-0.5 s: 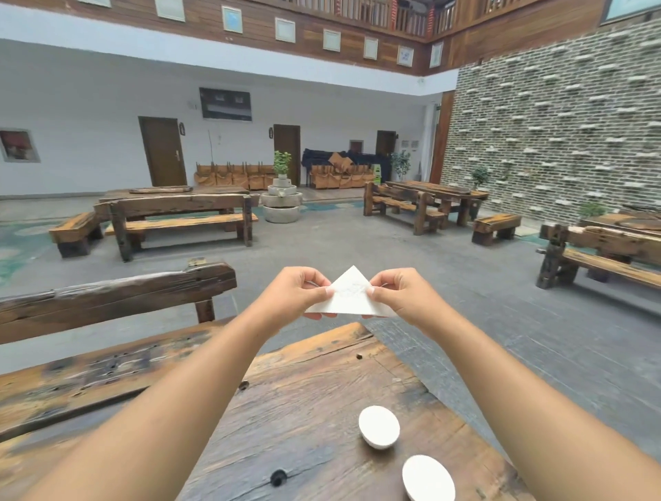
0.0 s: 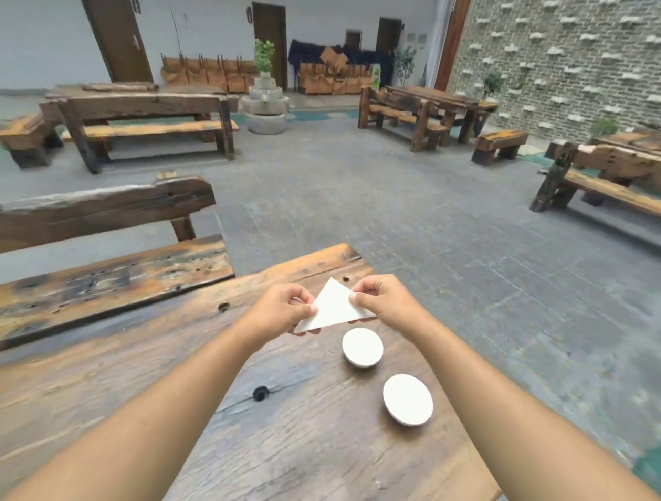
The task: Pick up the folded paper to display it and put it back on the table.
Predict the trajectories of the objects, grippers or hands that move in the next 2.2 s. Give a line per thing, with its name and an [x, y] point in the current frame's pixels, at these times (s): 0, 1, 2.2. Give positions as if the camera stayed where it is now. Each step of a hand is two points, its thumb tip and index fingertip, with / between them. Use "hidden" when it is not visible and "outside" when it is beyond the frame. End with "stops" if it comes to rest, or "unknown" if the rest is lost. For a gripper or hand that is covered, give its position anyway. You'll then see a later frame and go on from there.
white paper folded into a triangle: [334, 308] [328, 405] [329, 411]
left hand: [315, 310]/[314, 310] [318, 410]/[317, 411] [317, 414]/[308, 419]
right hand: [353, 300]/[352, 303] [339, 394]/[339, 397] [341, 401]/[343, 400]

